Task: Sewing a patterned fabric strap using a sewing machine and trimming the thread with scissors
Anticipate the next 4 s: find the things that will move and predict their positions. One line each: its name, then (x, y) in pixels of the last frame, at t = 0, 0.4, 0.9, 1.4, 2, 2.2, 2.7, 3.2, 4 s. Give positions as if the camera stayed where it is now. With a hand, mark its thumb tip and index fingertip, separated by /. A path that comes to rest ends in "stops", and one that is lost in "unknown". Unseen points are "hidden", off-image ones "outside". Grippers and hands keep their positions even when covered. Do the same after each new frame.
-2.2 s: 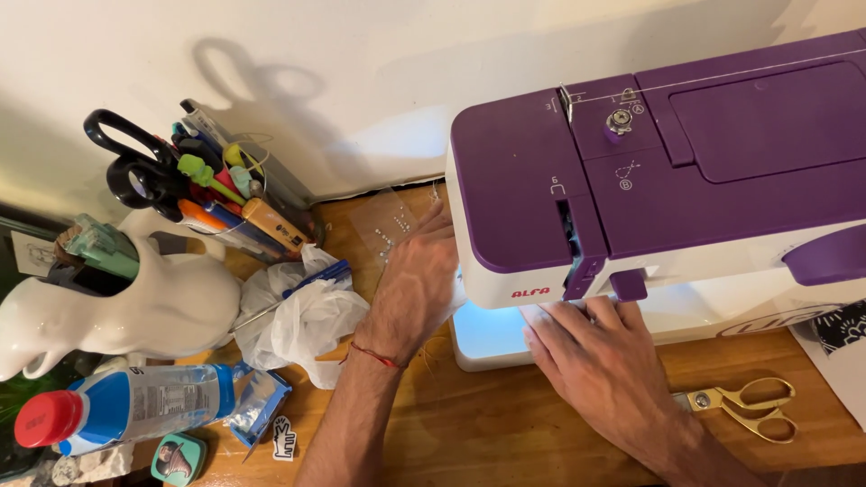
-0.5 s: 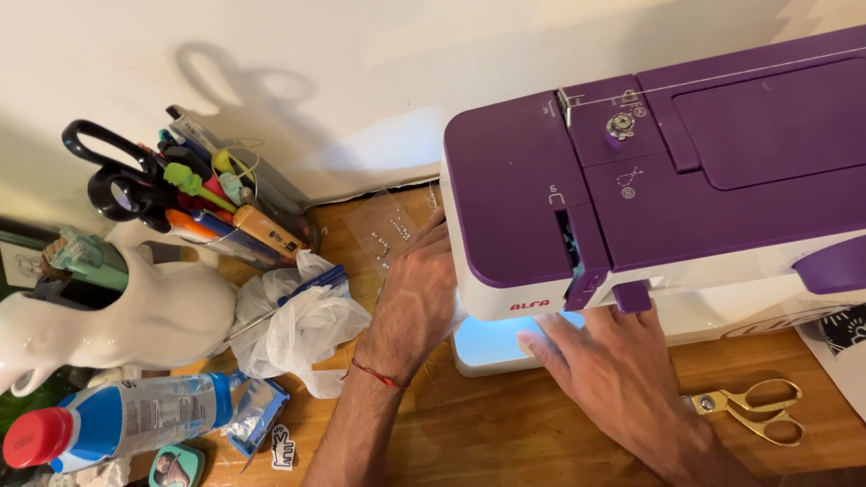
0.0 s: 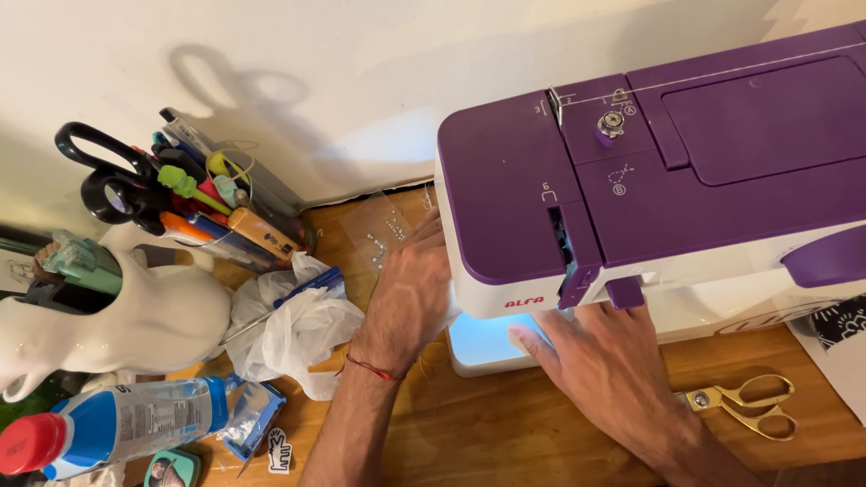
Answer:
black patterned fabric strap: hidden hidden hidden hidden hidden hidden hidden (445, 209) (444, 229)
left hand: (449, 257)/(465, 266) (446, 256)/(461, 263) (456, 259)/(462, 266) (461, 256)/(463, 269) (453, 257)/(460, 269) (455, 257)/(460, 269) (463, 259)/(462, 268) (439, 214)/(438, 204) (455, 281)/(442, 251)
right hand: (516, 326)/(546, 325) (512, 323)/(550, 331) (515, 328)/(545, 322) (548, 349)/(578, 325) (581, 319)/(633, 275) (590, 305)/(597, 288) (592, 311)/(614, 302) (606, 283)/(607, 295) (558, 252)/(564, 271)

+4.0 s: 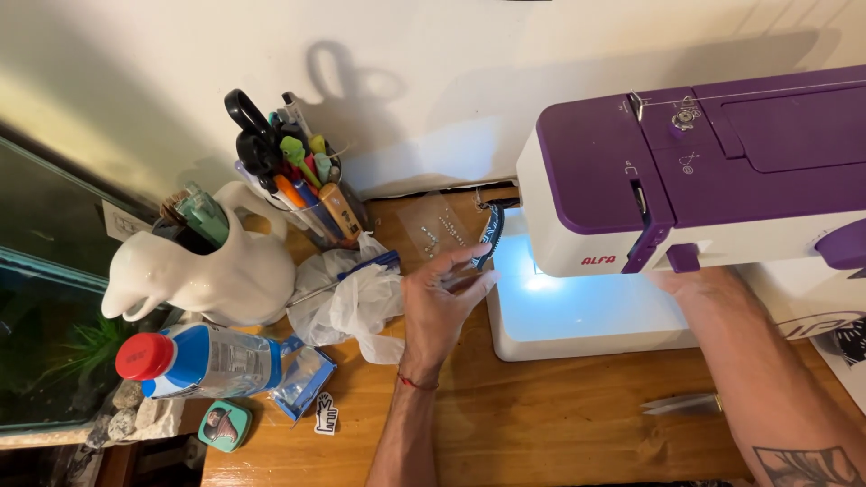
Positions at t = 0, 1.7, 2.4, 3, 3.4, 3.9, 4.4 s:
black patterned fabric strap: (492, 227) (428, 278) (420, 306) (423, 327) (425, 346) (630, 454) (637, 484)
gold-handled scissors: (697, 403) (697, 403) (539, 432) (526, 386) (544, 412) outside outside
left hand: (498, 275)/(490, 247) (432, 290)/(410, 296) (403, 318)/(406, 310) (408, 337)/(401, 342) (445, 372)/(436, 366) outside outside/(633, 439)
right hand: (589, 264)/(593, 282) (770, 452)/(743, 386) (592, 474)/(525, 454) (561, 410)/(500, 417) (544, 398)/(543, 452) (631, 453)/(750, 446) outside/(773, 461)

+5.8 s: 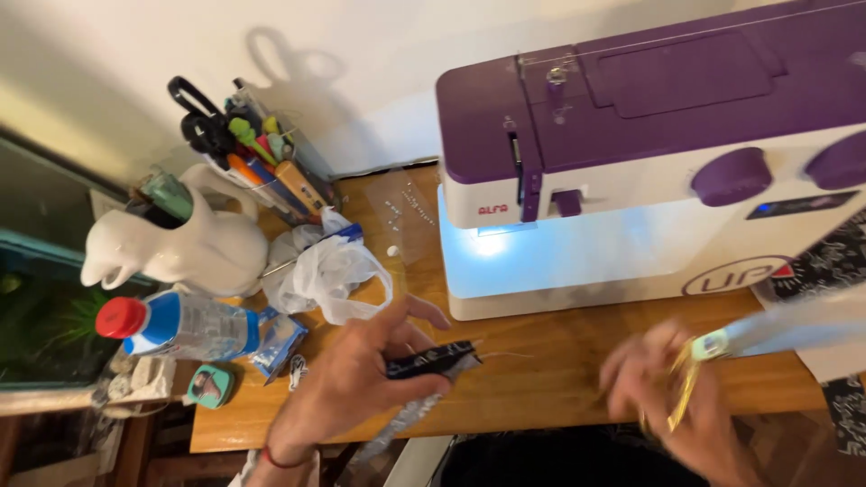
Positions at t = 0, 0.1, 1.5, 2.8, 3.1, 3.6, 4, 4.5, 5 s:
black patterned fabric strap: (430, 361) (401, 356) (472, 328) (536, 350) (522, 342) (518, 344) (526, 324) (540, 320) (551, 339)
gold-handled scissors: (712, 346) (570, 412) (485, 326) stops
left hand: (450, 387)/(446, 332) (425, 375)/(416, 318) (463, 325)/(468, 314) (477, 323)/(469, 325) (518, 338)/(521, 317) (517, 312)/(509, 290) (528, 335)/(512, 316) (514, 353)/(515, 349) (511, 379)/(497, 343)
right hand: (621, 386)/(641, 377) (574, 418)/(549, 449) (529, 351)/(540, 326) (554, 343)/(545, 311) (532, 373)/(528, 326) (536, 350)/(538, 351) (544, 329)/(549, 330) (564, 306)/(561, 312) (566, 331)/(559, 322)

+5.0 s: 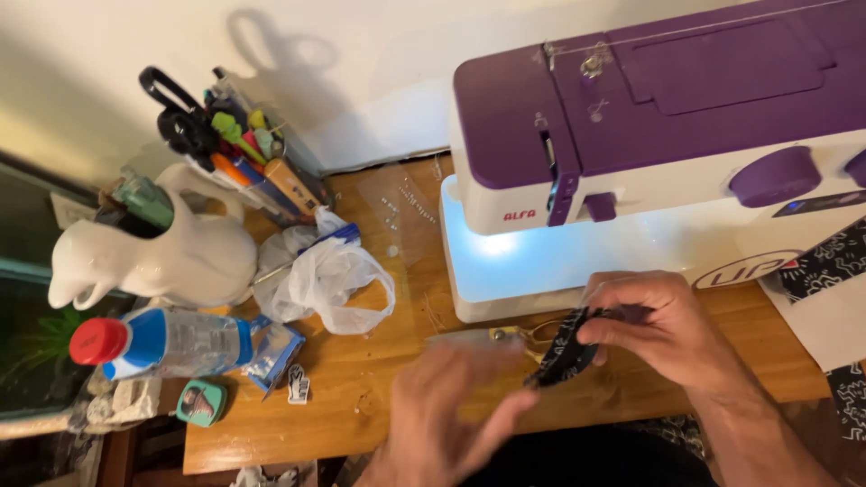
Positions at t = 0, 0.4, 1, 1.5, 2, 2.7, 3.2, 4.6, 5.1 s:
black patterned fabric strap: (567, 349) (522, 347) (525, 360) (536, 357) (515, 300) (528, 312) (527, 309) (520, 307) (526, 330)
left hand: (537, 400)/(519, 360) (535, 347)/(511, 335) (524, 334)/(512, 318) (532, 305)/(524, 305) (521, 257)/(521, 235) (510, 275)/(508, 269) (503, 286)/(518, 268) (490, 321)/(521, 298) (543, 350)/(521, 298)
right hand: (582, 340)/(575, 331) (535, 374)/(532, 325) (532, 364)/(533, 356) (547, 360)/(547, 353) (515, 326)/(540, 330) (533, 296)/(550, 290) (529, 301)/(544, 284) (545, 338)/(557, 321) (548, 364)/(556, 351)

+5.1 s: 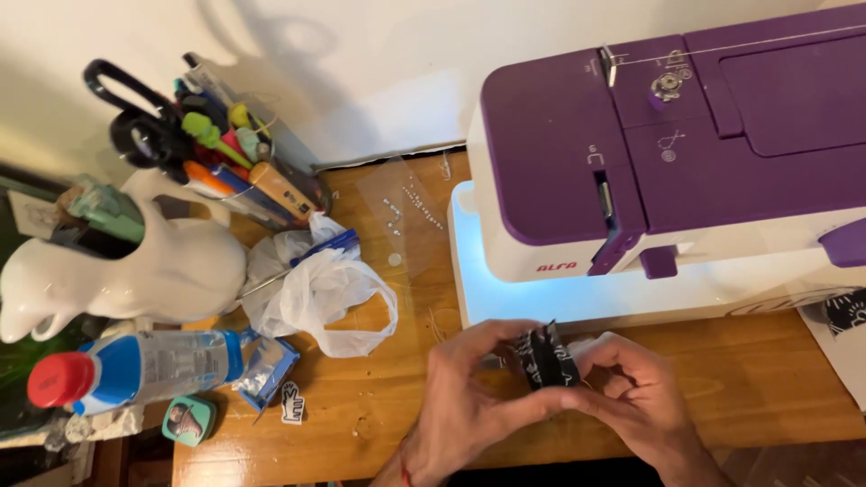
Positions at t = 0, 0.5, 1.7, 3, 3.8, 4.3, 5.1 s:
black patterned fabric strap: (547, 363) (564, 389) (684, 462) (673, 479) (680, 465) (665, 449) outside
left hand: (572, 403)/(544, 329) (581, 384)/(568, 373) (690, 453)/(675, 385) (697, 469)/(645, 438) (695, 475)/(694, 451) (688, 468)/(680, 424) outside/(660, 477)
right hand: (567, 396)/(576, 380) (572, 400)/(604, 406) (683, 443)/(695, 435) outside outside outside (643, 429)/(618, 391)

